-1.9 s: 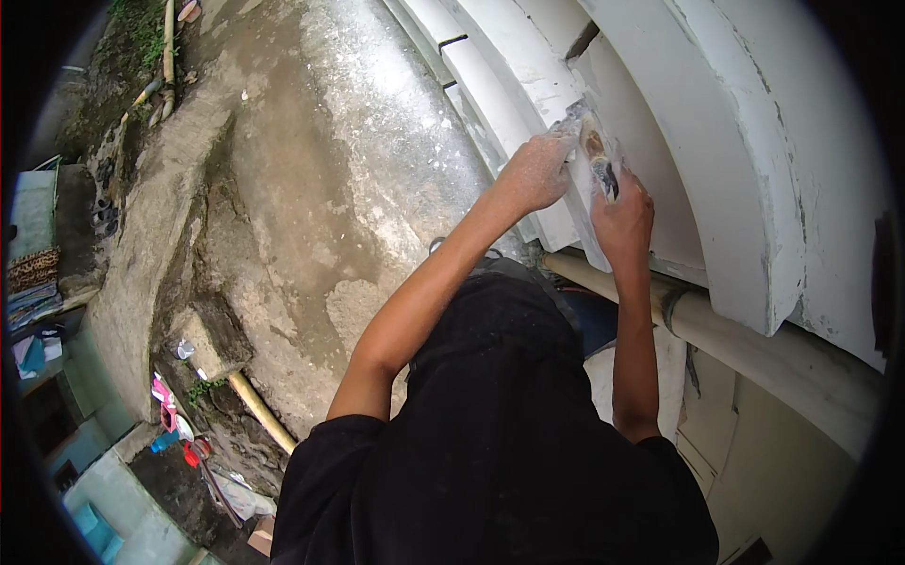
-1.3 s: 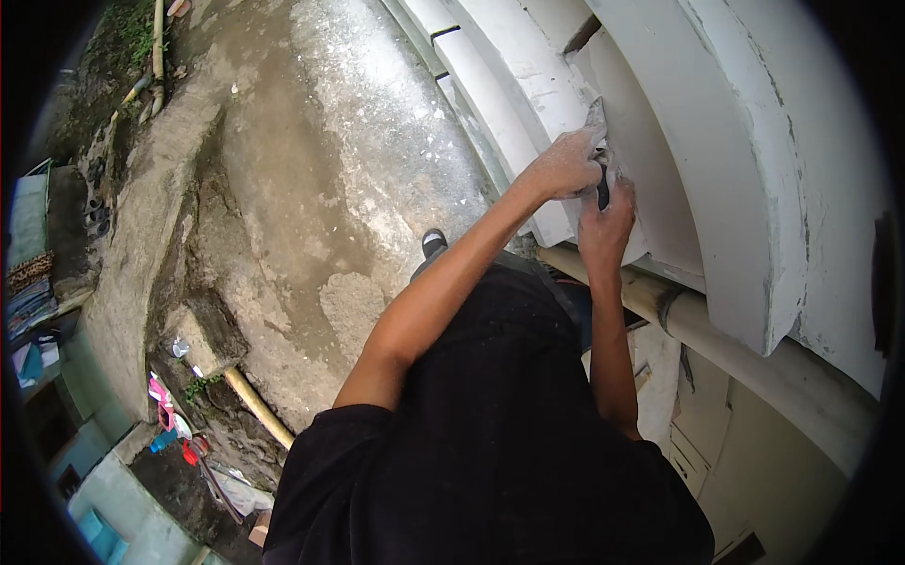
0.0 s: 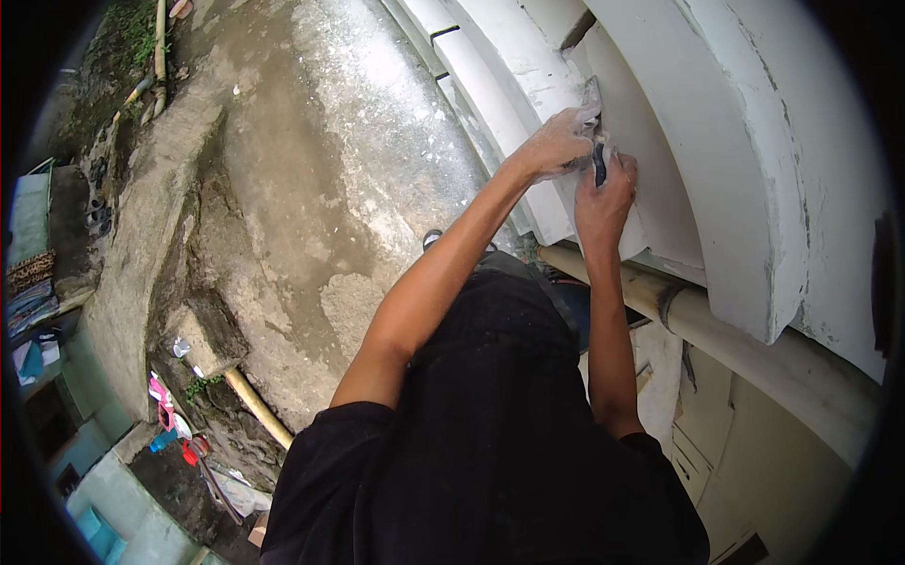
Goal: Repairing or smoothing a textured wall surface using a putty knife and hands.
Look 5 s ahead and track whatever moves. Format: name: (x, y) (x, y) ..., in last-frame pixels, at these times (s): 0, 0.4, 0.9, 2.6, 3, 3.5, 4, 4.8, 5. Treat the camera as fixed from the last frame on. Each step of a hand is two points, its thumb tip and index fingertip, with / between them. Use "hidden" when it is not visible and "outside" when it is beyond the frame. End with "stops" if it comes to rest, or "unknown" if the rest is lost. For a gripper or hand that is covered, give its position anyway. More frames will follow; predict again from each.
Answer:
putty knife with black handle: (597, 136) (591, 124) (591, 129) (576, 111) (593, 132) (589, 127) (586, 111) (573, 109) (574, 146)
left hand: (593, 151)/(604, 125) (588, 146)/(595, 124) (590, 140)/(595, 120) (573, 132)/(583, 114) (593, 139)/(592, 130) (578, 142)/(578, 130) (583, 127)/(579, 118) (574, 124)/(577, 113) (557, 152)/(566, 125)
right hand: (592, 172)/(604, 150) (584, 165)/(595, 146) (587, 164)/(598, 145) (571, 150)/(582, 135) (588, 165)/(595, 152) (579, 162)/(588, 151) (576, 140)/(584, 132) (577, 144)/(585, 130) (577, 172)/(580, 160)

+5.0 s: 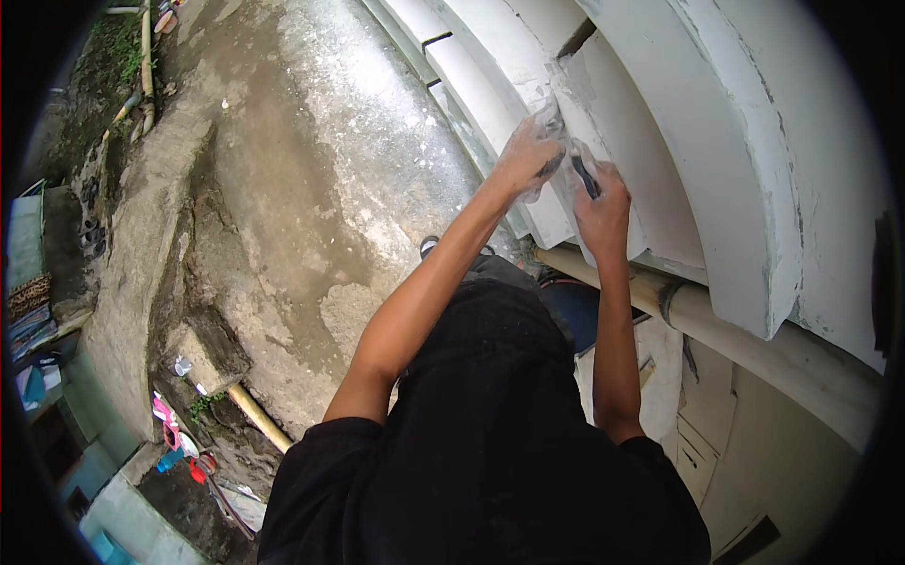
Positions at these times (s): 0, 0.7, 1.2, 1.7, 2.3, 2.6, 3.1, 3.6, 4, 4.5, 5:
putty knife with black handle: (574, 153) (618, 190) (615, 189) (620, 187) (618, 189) (618, 187) (617, 176) (613, 158) (622, 190) (623, 179) (604, 180)
left hand: (557, 159)/(566, 132) (611, 207)/(613, 162) (612, 201)/(618, 164) (614, 201)/(616, 151) (612, 201)/(618, 163) (611, 200)/(614, 160) (618, 193)/(617, 150) (615, 178)/(618, 154) (617, 192)/(623, 151) (612, 198)/(624, 154) (586, 183)/(589, 140)
right hand: (578, 179)/(580, 166) (615, 213)/(620, 190) (616, 209)/(621, 184) (620, 213)/(623, 183) (616, 205)/(625, 182) (615, 204)/(622, 180) (621, 204)/(625, 178) (616, 186)/(619, 165) (624, 198)/(628, 178) (620, 201)/(628, 177) (603, 198)/(608, 173)

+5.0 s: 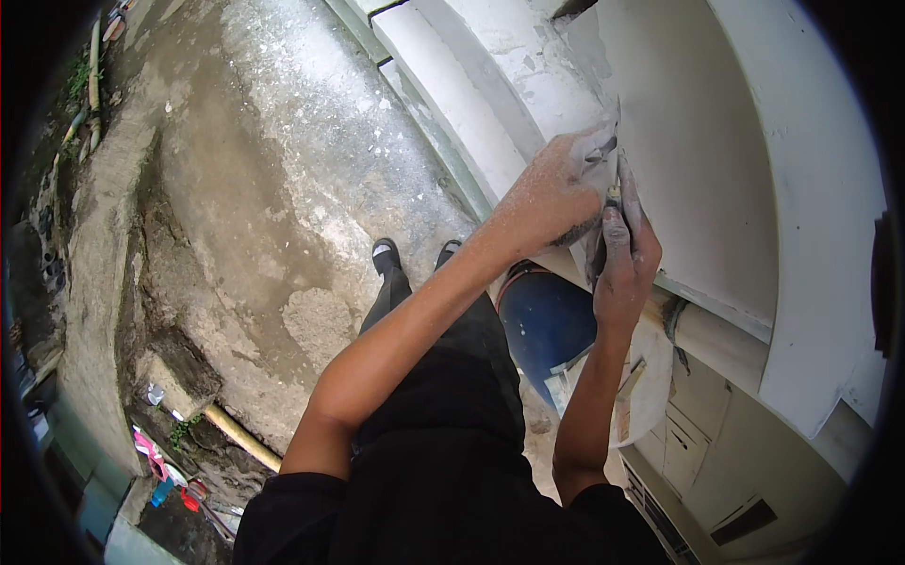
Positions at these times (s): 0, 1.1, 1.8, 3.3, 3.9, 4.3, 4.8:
putty knife with black handle: (614, 189) (630, 170) (622, 160) (629, 161) (621, 144) (620, 103) (624, 106)
left hand: (591, 194)/(592, 132) (608, 191)/(625, 135) (606, 180)/(625, 137) (607, 175)/(626, 134) (605, 173)/(623, 124) (602, 132)/(619, 85) (605, 139)/(621, 87)
right hand: (613, 215)/(617, 177) (627, 186)/(624, 153) (623, 172)/(621, 143) (628, 174)/(629, 139) (617, 162)/(616, 134) (621, 116)/(616, 92) (618, 124)/(618, 100)

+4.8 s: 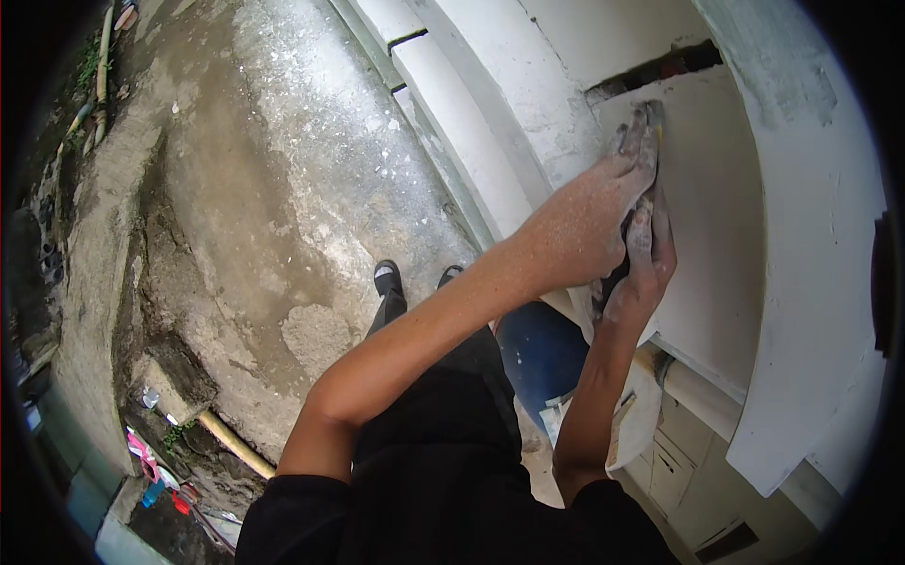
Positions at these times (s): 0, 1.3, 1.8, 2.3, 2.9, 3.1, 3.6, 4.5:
putty knife with black handle: (643, 195) (595, 267) (584, 218) (562, 296) (546, 243) (541, 252) (517, 229) (509, 204)
left hand: (622, 227)/(643, 175) (535, 290)/(578, 242) (530, 267)/(566, 216) (496, 298)/(524, 271) (526, 271)/(542, 218) (520, 254)/(537, 199) (504, 235)/(514, 182) (497, 226)/(516, 178)
right hand: (636, 217)/(637, 184) (610, 317)/(613, 285) (593, 273)/(598, 241) (556, 333)/(573, 312) (527, 291)/(549, 245) (524, 271)/(533, 225) (522, 213)/(505, 197) (514, 204)/(494, 204)

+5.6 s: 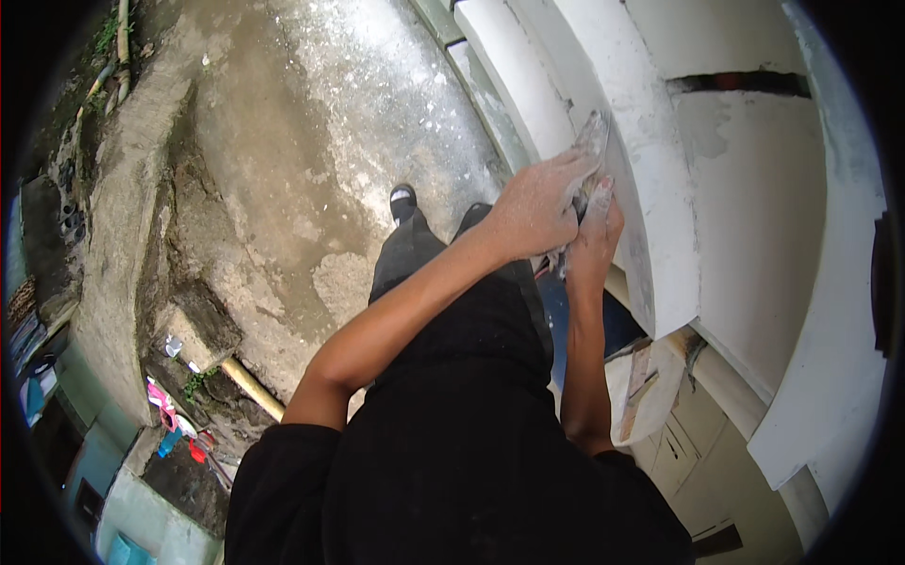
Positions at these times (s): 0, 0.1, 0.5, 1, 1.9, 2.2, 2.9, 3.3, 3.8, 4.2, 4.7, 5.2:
putty knife with black handle: (587, 184) (583, 148) (583, 176) (584, 172) (591, 183) (594, 171) (587, 162) (574, 111) (587, 140) (583, 120) (568, 106) (548, 136)
left hand: (569, 184)/(592, 141) (576, 172)/(589, 136) (568, 191)/(591, 152) (578, 188)/(592, 152) (597, 177)/(594, 150) (597, 176)/(593, 148) (591, 163)/(588, 124) (591, 130)/(585, 93) (581, 148)/(589, 102) (590, 131)/(584, 107) (580, 117)/(573, 90) (509, 110)/(525, 71)
right hand: (608, 173)/(573, 170) (606, 155)/(572, 152) (602, 179)/(573, 171) (598, 178)/(570, 174) (606, 167)/(569, 165) (605, 164)/(572, 155) (594, 144)/(560, 145) (595, 124)/(562, 126) (600, 138)/(565, 142) (592, 128)/(556, 133) (580, 109)/(549, 109) (548, 116)/(542, 134)

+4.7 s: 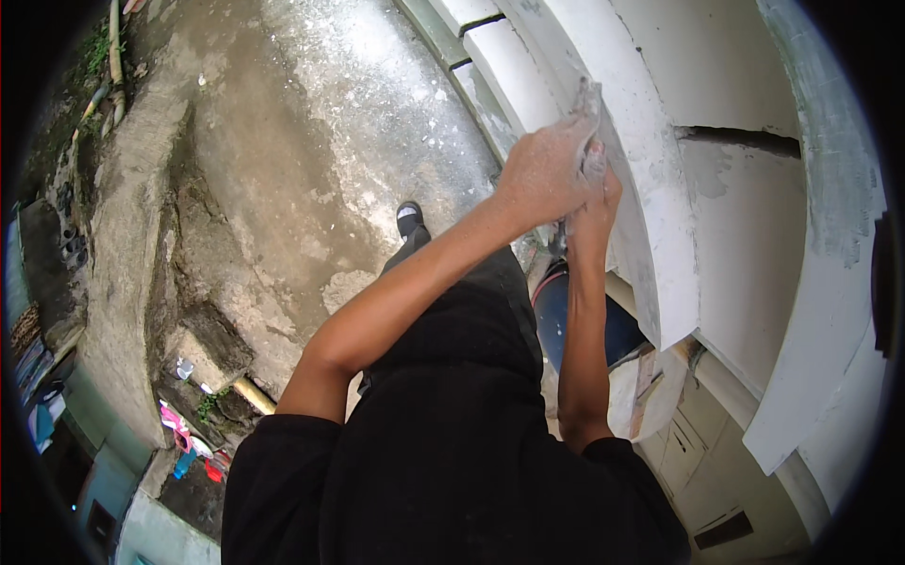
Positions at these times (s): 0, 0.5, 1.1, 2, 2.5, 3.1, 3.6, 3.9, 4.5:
putty knife with black handle: (587, 153) (570, 182) (593, 155) (584, 143) (581, 136) (576, 127) (565, 86) (570, 110) (560, 86)
left hand: (598, 164)/(591, 136) (532, 155)/(546, 116) (559, 177)/(570, 124) (575, 164)/(579, 105) (570, 163)/(578, 108) (571, 152)/(576, 98) (569, 116)/(571, 67) (560, 130)/(568, 80) (558, 111)/(561, 62)
right hand: (598, 156)/(568, 152) (572, 166)/(564, 178) (580, 206)/(598, 182) (588, 161)/(581, 143) (582, 162)/(576, 147) (581, 150)/(573, 142) (573, 125)/(565, 119) (575, 131)/(562, 131) (570, 115)/(562, 110)

